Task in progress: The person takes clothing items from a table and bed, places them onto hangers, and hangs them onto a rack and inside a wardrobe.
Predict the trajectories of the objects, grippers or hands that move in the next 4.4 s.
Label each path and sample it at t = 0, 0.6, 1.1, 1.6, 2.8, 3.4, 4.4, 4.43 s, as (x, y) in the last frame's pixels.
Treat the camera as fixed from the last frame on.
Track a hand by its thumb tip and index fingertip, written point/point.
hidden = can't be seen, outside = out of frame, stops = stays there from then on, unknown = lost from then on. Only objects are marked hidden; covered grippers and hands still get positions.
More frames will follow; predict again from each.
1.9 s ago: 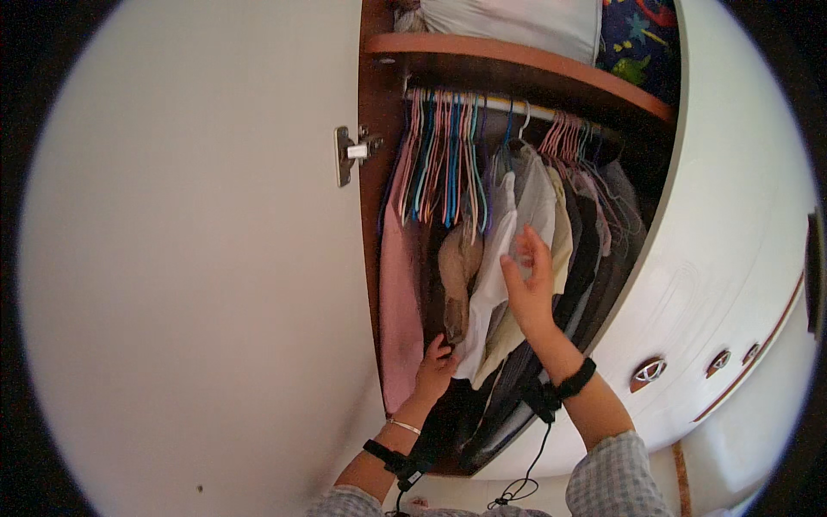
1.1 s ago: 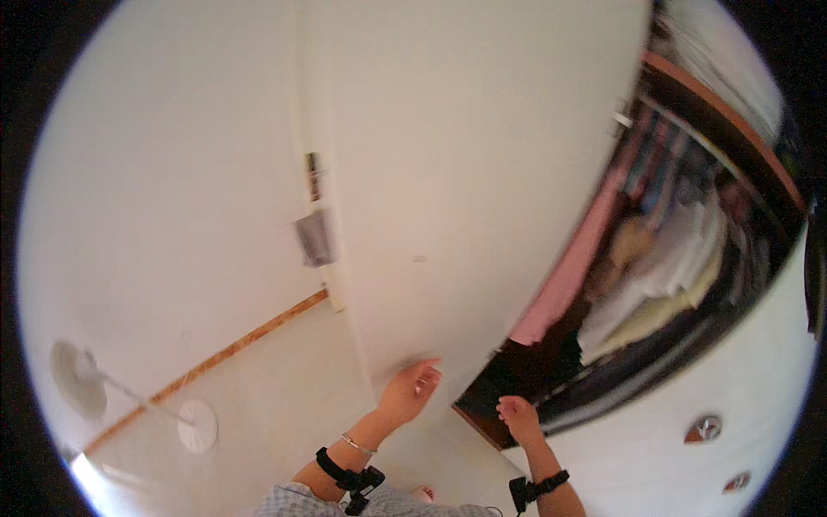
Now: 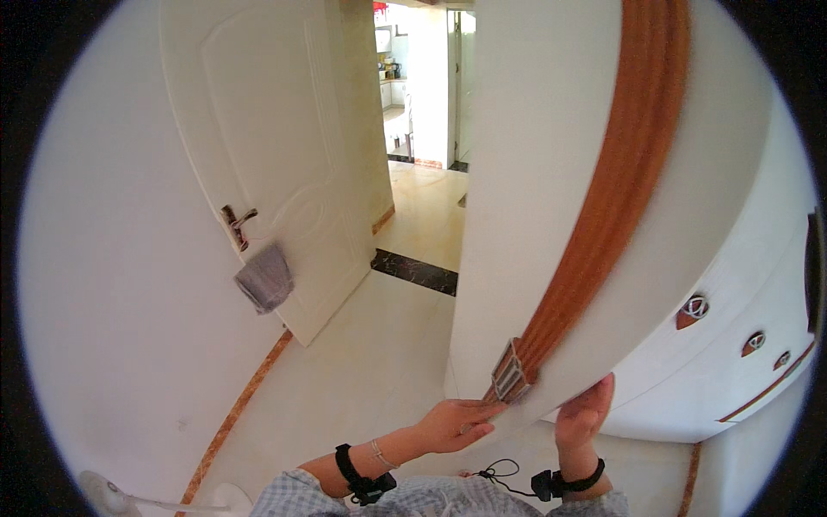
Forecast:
white wardrobe door with brown stripe: (581, 220) (571, 186) (567, 189) (567, 189) hidden hidden hidden hidden
left hand: (487, 426)/(502, 405) (520, 383)/(521, 357) (409, 373)/(401, 350) (233, 401)/(218, 392) outside unknown
right hand: (587, 412)/(588, 352) (652, 271)/(670, 260) (639, 269)/(664, 257) (307, 312)/(315, 283) (153, 467)/(144, 465) unknown

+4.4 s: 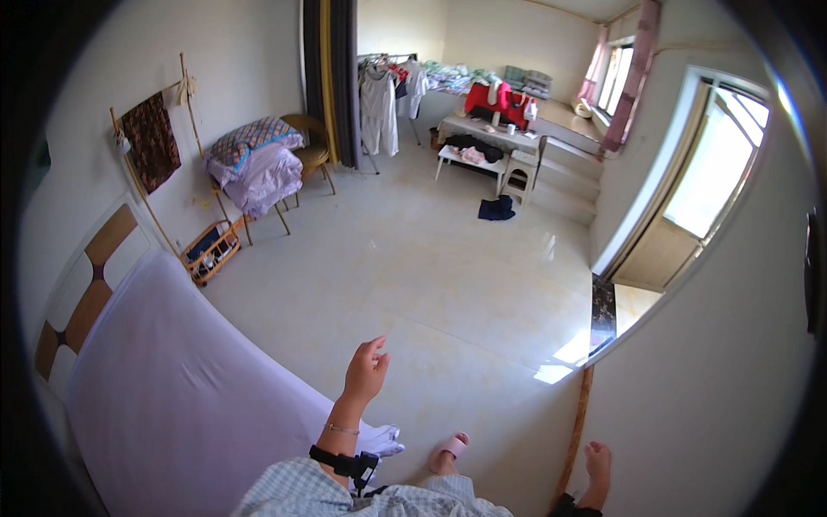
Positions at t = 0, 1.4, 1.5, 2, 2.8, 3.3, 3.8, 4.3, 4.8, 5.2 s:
navy blue shorts: (496, 208) (496, 208) (496, 208) (496, 208) (496, 208) (499, 213) (494, 183) (476, 145) (469, 124) (471, 117)
left hand: (384, 354)/(381, 337) (435, 176)/(432, 176) (435, 170)/(432, 171) (461, 147)/(459, 149) (492, 171)/(491, 173) (489, 198)/(489, 200) (482, 184)/(479, 193) (478, 151)/(476, 152) (462, 135)/(460, 136) (467, 115)/(457, 119)
right hand: (584, 442)/(587, 441) (548, 211)/(551, 212) (541, 199)/(544, 200) (531, 177)/(534, 181) (518, 212)/(520, 217) (509, 227)/(517, 229) (486, 178)/(487, 182) (493, 157)/(488, 163) (469, 125)/(472, 131) (470, 123)/(472, 124)

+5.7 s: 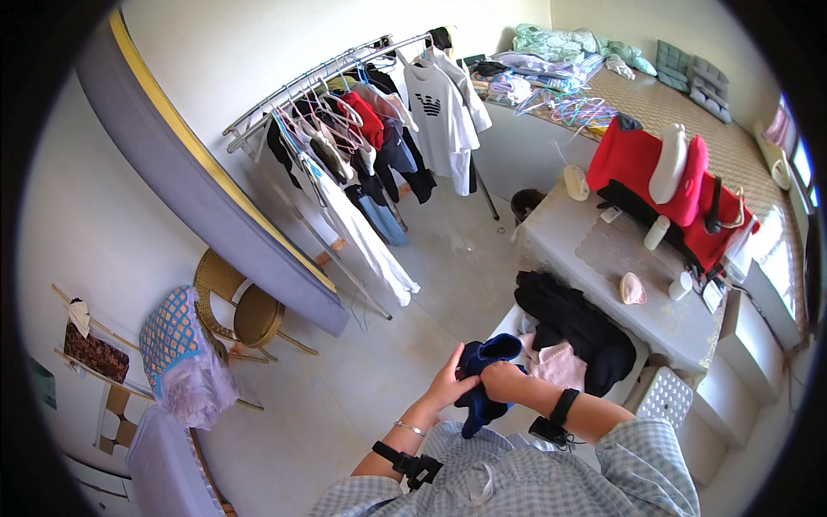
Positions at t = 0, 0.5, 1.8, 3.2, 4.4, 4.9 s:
navy blue shorts: (486, 377) (408, 315) (483, 164) (508, 131) (518, 131) (521, 134)
left hand: (477, 377)/(459, 344) (394, 300)/(399, 290) (450, 166)/(461, 162) (501, 129)/(500, 136) (512, 127)/(507, 134) (514, 129)/(507, 135)
right hand: (488, 388)/(489, 385) (418, 320)/(423, 319) (510, 153)/(509, 148) (593, 145)/(593, 149) (595, 151)/(598, 154) (594, 146)/(593, 145)

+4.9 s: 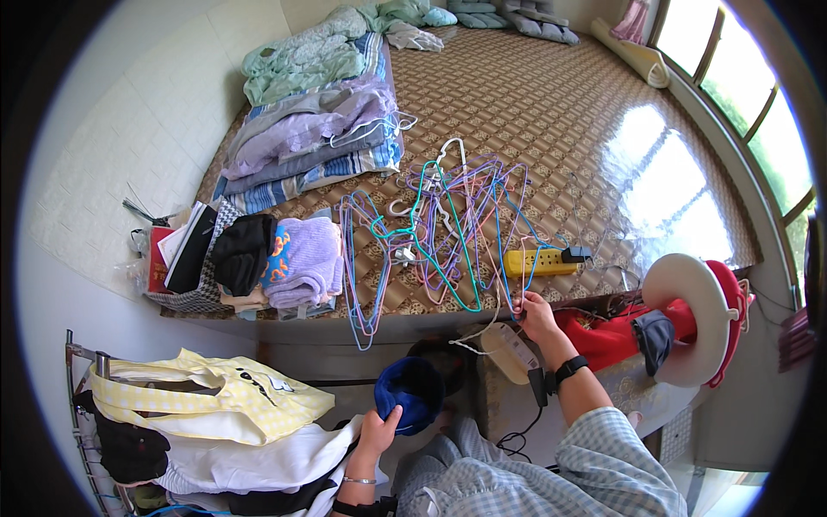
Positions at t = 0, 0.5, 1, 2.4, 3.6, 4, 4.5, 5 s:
navy blue shorts: (408, 394) (405, 403) (430, 431) (524, 471) (549, 501) (522, 486) (545, 476) (542, 465)
blue hanger: (517, 243) (517, 229) (491, 360) (564, 419) stops
pink hanger: (507, 235) (504, 225) (472, 355) (567, 421) (598, 484) (622, 462) (591, 439) (597, 420)
left hand: (399, 408)/(393, 419) (399, 418)/(394, 422) (424, 449)/(412, 446) (518, 484)/(507, 483) (563, 497)/(555, 474) (536, 471)/(523, 457) (538, 484)/(526, 472) (538, 478)/(525, 470)
right hand: (519, 294)/(516, 293) (535, 278)/(524, 280) (537, 406)/(527, 412) (571, 450)/(566, 452) (629, 488)/(618, 486) (636, 462)/(628, 461) (609, 428)/(607, 422) (607, 427)/(618, 422)

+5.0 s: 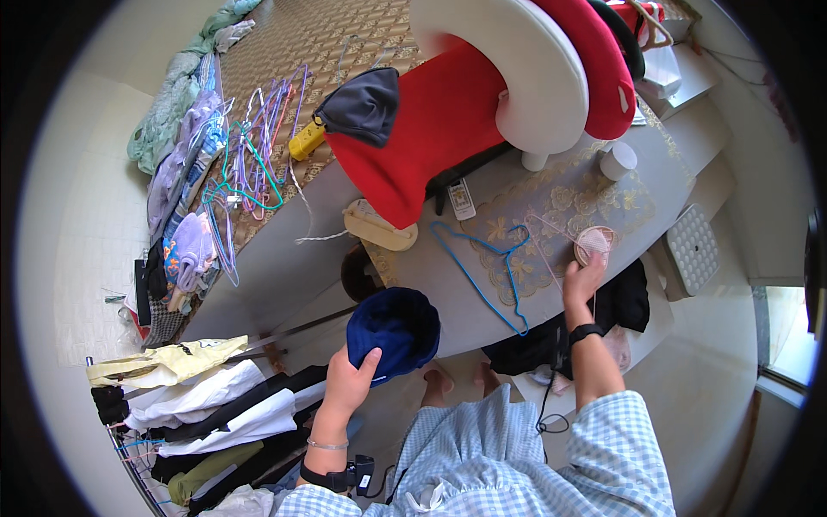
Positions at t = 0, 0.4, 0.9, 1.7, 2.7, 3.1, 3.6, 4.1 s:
navy blue shorts: (394, 332) (404, 330) (401, 332) (279, 393) (332, 410) (316, 373) (339, 351) (384, 414)
blue hanger: (491, 268) (491, 264) (477, 265) (417, 353) (258, 370) (475, 332) (435, 259) (280, 331)
pink hanger: (563, 258) (578, 282) stops
left hand: (380, 350)/(374, 342) (390, 354)/(384, 343) (384, 354)/(378, 344) (245, 379)/(242, 361) (283, 361)/(278, 344) (209, 337)/(211, 323) (226, 314)/(224, 303) (371, 386)/(349, 309)
right hand: (573, 262)/(587, 252) (514, 287)/(522, 282) (484, 279)/(491, 289) (405, 333)/(423, 299) (288, 377)/(272, 361) (484, 312)/(477, 284) (476, 265)/(476, 227) (342, 361)/(313, 318)

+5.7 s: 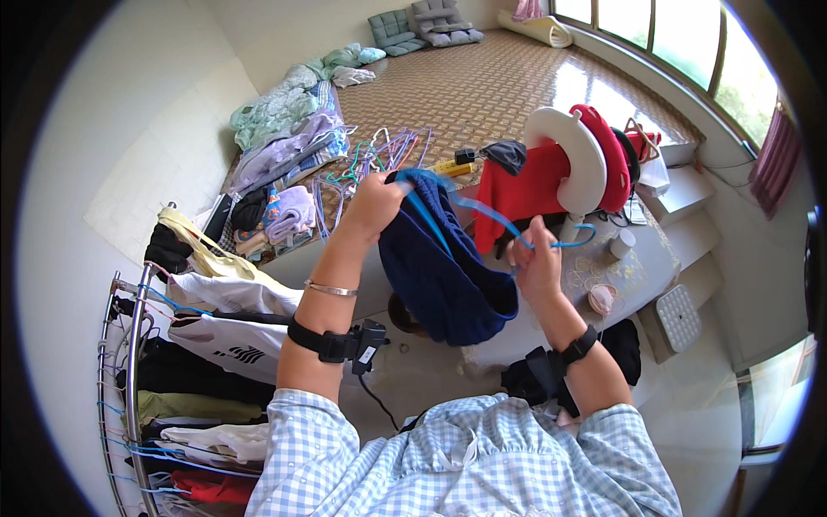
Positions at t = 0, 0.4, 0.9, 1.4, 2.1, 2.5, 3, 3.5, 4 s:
navy blue shorts: (443, 269) (461, 298) (494, 298) (490, 318) (480, 286) (472, 285) (447, 305) (374, 366) (230, 369)
blue hanger: (488, 222) (496, 249) (495, 268) (503, 269) (475, 242) (453, 232) (457, 263) (356, 331) (198, 330)
left hand: (407, 185)/(413, 185) (403, 233)/(400, 223) (424, 277)/(429, 253) (458, 287)/(445, 268) (416, 263)/(404, 271) (398, 250)/(391, 255) (394, 284)/(385, 288) (302, 363)/(297, 364) (326, 382)/(301, 369)
right hand: (538, 224)/(534, 250) (511, 248)/(524, 255) (495, 260)/(510, 263) (496, 251)/(514, 254) (580, 250)/(573, 245) (568, 250)/(569, 263) (565, 256)/(557, 219) (446, 318)/(442, 309) (255, 331)/(270, 323)

